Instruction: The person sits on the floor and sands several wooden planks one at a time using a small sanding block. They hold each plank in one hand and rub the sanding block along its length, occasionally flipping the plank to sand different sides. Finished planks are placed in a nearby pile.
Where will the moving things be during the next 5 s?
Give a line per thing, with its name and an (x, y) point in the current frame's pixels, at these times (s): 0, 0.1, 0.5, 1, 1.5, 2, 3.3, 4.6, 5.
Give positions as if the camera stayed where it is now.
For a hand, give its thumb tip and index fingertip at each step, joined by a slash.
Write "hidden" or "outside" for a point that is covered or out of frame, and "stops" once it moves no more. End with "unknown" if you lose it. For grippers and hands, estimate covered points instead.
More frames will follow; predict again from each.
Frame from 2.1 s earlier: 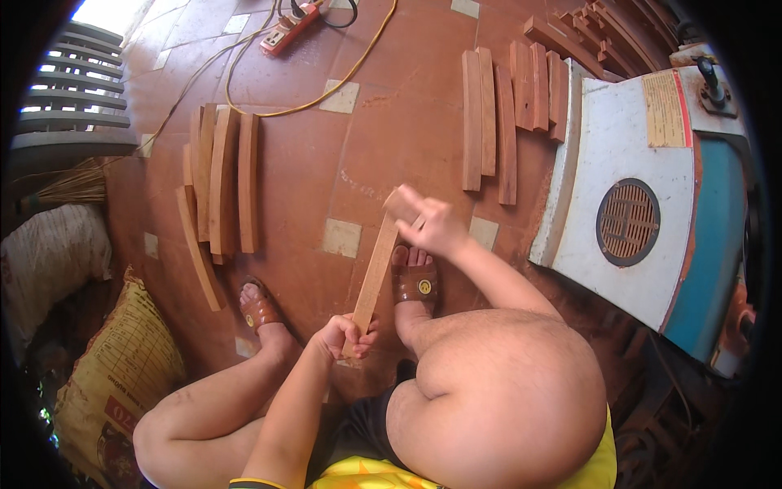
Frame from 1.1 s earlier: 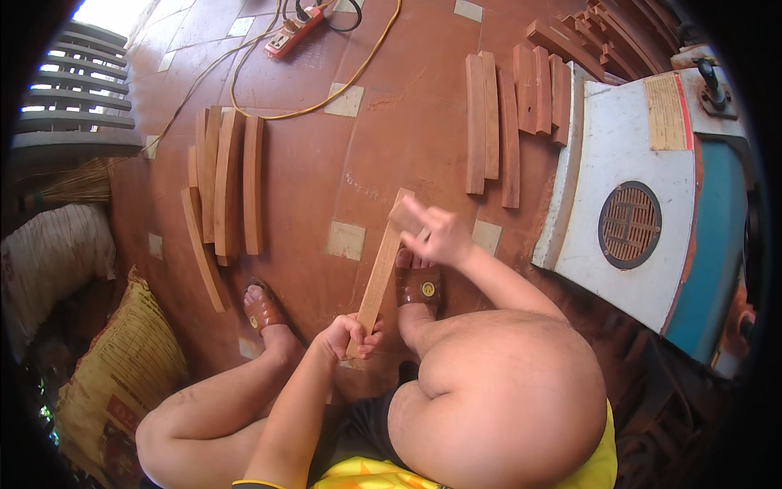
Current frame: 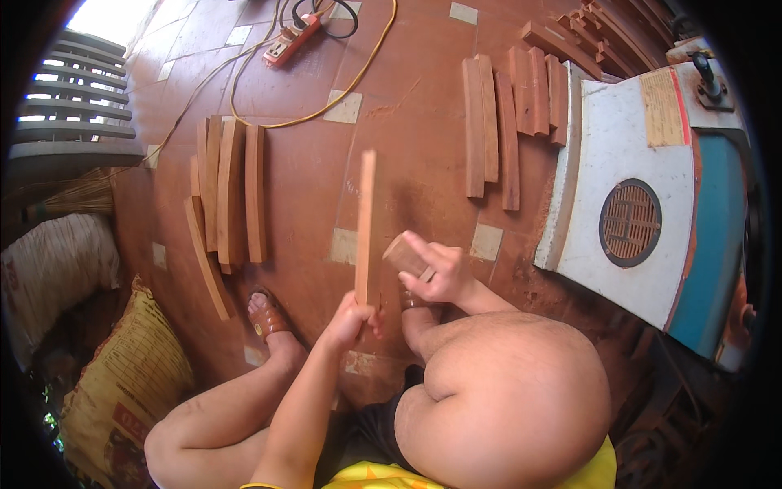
curved wooden plank: (365, 232) (343, 215) (315, 233) (325, 212) (367, 234) (376, 246) (390, 265) stops
small sanding block: (407, 257) (427, 247) (422, 247) (425, 248) (428, 220) (396, 242) (397, 242) (427, 204) (418, 218)
left hand: (371, 321)/(379, 304) (368, 298)/(369, 284) (330, 282)/(325, 273) (335, 285)/(326, 275) (356, 303)/(345, 289) (359, 313)/(350, 302) (366, 323)/(357, 316) stops
right hand: (404, 273)/(406, 230) (415, 265)/(424, 222) (417, 264)/(424, 221) (420, 263)/(428, 221) (423, 238)/(435, 197) (396, 257)/(393, 218) (401, 260)/(400, 223) (416, 233)/(420, 197) (412, 237)/(416, 204)

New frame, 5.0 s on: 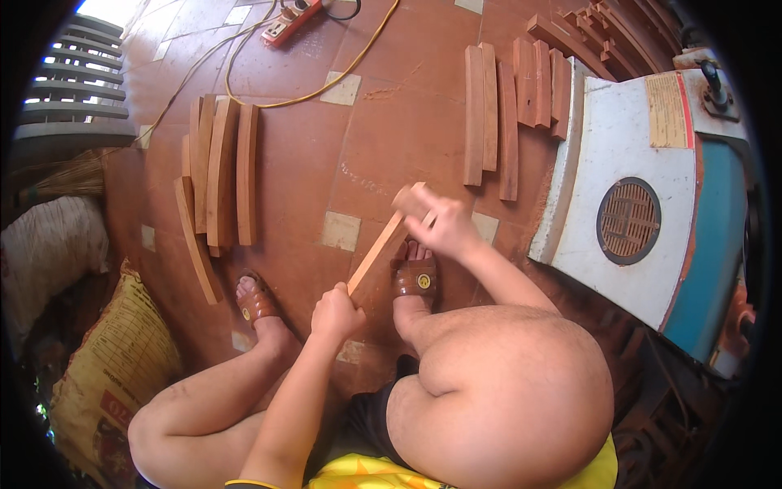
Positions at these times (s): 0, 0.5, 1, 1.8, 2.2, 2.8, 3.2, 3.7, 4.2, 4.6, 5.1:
small sanding block: (411, 204) (420, 197) (396, 231) (413, 198) (419, 192) (380, 264) (379, 264) (384, 245) (411, 201) (405, 211) (427, 192)
right hand: (404, 223)/(409, 189) (407, 221)/(417, 184) (393, 254)/(397, 214) (404, 225)/(413, 189) (408, 218)/(414, 183) (387, 275)/(384, 234) (387, 274)/(382, 233) (389, 261)/(388, 220) (405, 219)/(415, 185) (403, 230)/(408, 194) (417, 215)/(426, 182)

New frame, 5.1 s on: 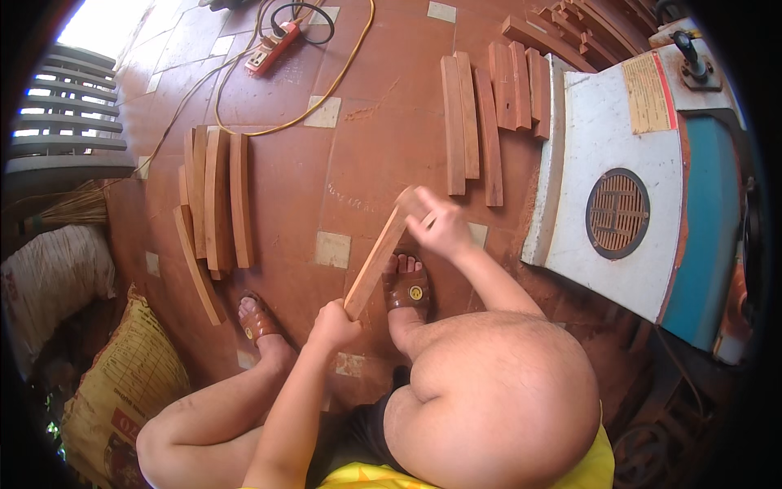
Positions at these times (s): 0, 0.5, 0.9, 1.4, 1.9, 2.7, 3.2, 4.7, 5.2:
curved wooden plank: (378, 259) (373, 255) (372, 255) (371, 256) (369, 264) (376, 262) (371, 265) (380, 276) (374, 272)
small sanding block: (414, 205) (411, 200) (410, 201) (404, 203) (391, 220) (416, 195) (383, 237) (413, 207) (408, 203)
left hand: (356, 321)/(349, 314) (354, 329)/(349, 329) (355, 331)/(351, 329) (354, 331)/(351, 329) (352, 335)/(353, 326) (354, 334)/(355, 327) (355, 334)/(357, 325) (361, 329)/(370, 334) (346, 325)/(357, 331)
right hand: (406, 229)/(413, 196) (397, 226)/(407, 188) (398, 225)/(405, 190) (396, 223)/(403, 189) (387, 246)/(391, 210) (404, 215)/(415, 186) (384, 260)/(384, 221) (406, 220)/(417, 185) (395, 231)/(400, 194)

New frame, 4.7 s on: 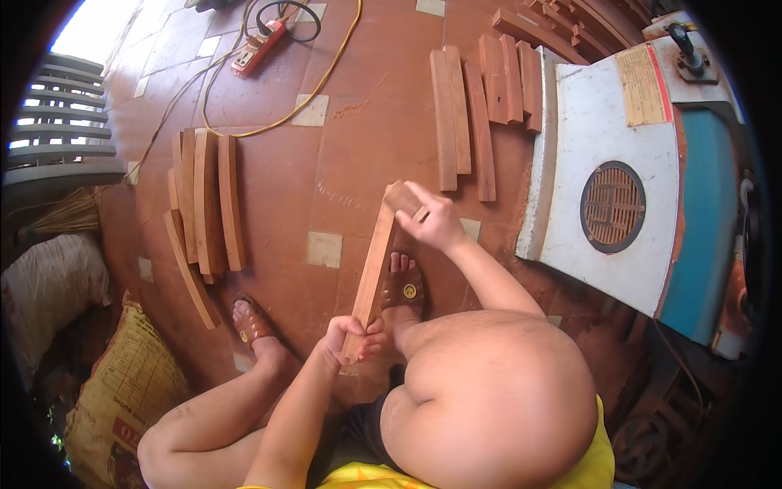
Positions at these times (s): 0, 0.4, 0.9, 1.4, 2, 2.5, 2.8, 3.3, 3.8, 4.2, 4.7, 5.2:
small sanding block: (404, 200) (399, 197) (395, 203) (383, 212) (367, 286) (370, 274) (367, 273) (372, 283) (373, 253) (370, 274) (390, 212) (393, 226)
left hand: (356, 326)/(365, 330) (340, 322)/(351, 328) (341, 322)/(352, 327) (339, 325)/(351, 330) (339, 325)/(350, 331) (341, 325)/(352, 331) (341, 327)/(351, 332) (338, 324)/(349, 330) (339, 325)/(349, 332) stops
right hand: (398, 214)/(407, 179) (387, 225)/(390, 188) (389, 225)/(393, 189) (382, 234)/(384, 199) (373, 296)/(358, 260) (377, 287)/(364, 253) (373, 278)/(364, 240) (380, 293)/(366, 253) (377, 269)/(371, 230) (378, 285)/(365, 248) (386, 239)/(389, 204) (389, 246)/(391, 210)

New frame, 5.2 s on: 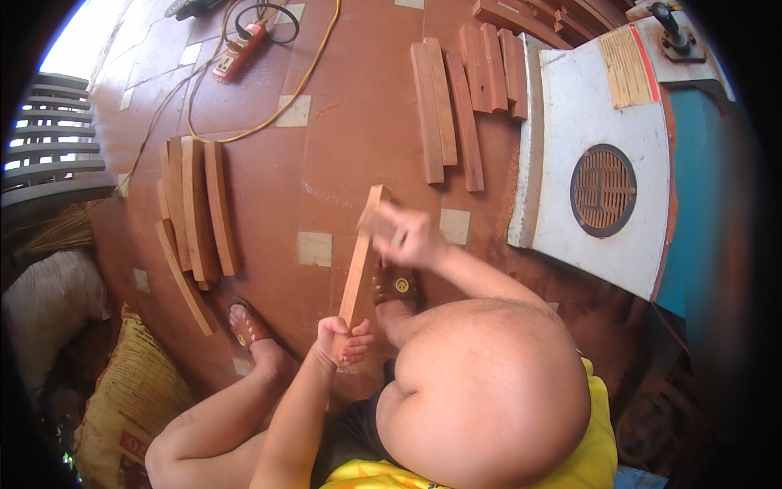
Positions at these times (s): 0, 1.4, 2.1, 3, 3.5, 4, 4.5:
curved wooden plank: (356, 271) (314, 212) (322, 226) (325, 215) (349, 227) (356, 227) (354, 231)
small sanding block: (380, 225) (389, 246) (389, 245) (388, 246) (377, 241) (379, 228) (382, 201)
left hand: (338, 327)/(349, 332) (313, 281)/(304, 278) (315, 269)/(324, 277) (329, 272)/(317, 268) (337, 280)/(330, 282) (343, 282)/(342, 282) (343, 284)/(340, 283)
right hand: (377, 245)/(377, 209) (383, 259)/(389, 226) (383, 258)/(389, 230) (383, 260)/(389, 232) (376, 260)/(383, 217) (372, 257)/(369, 215) (372, 228)/(378, 186)

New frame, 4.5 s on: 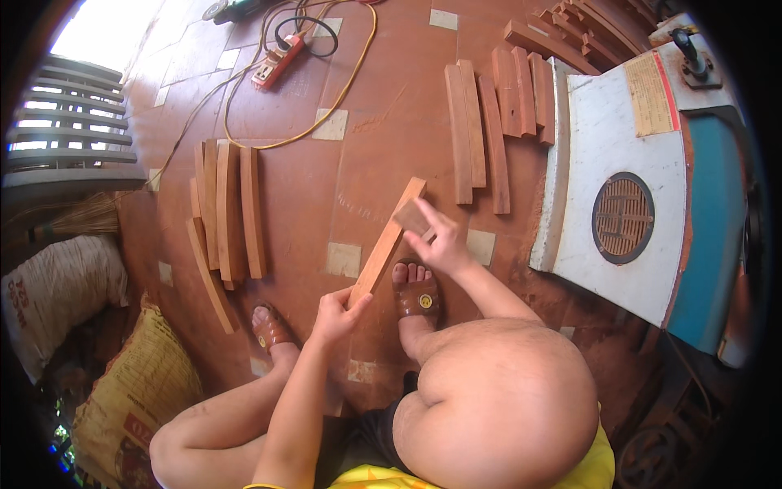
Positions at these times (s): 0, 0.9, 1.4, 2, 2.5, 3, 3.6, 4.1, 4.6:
curved wooden plank: (384, 246) (382, 249) (380, 251) (382, 247) (346, 207) (126, 308) (264, 256) (302, 262) (312, 263)
small sanding block: (413, 219) (417, 197) (398, 224) (375, 280) (435, 185) (402, 184) (300, 241) (308, 237) (321, 215)
left hand: (369, 296)/(366, 294) (366, 293)/(366, 301) (362, 292)/(366, 300) (361, 289)/(365, 300) (341, 246)/(317, 249) (133, 351)/(112, 347) (252, 297)/(233, 281) (302, 320)/(294, 310) (306, 316)/(292, 313)
right hand: (402, 244)/(410, 204) (409, 216)/(421, 182) (395, 245)/(400, 206) (381, 288)/(370, 247) (432, 200)/(445, 160) (407, 233)/(390, 139) (325, 269)/(280, 204) (303, 254)/(310, 217) (313, 242)/(315, 209)

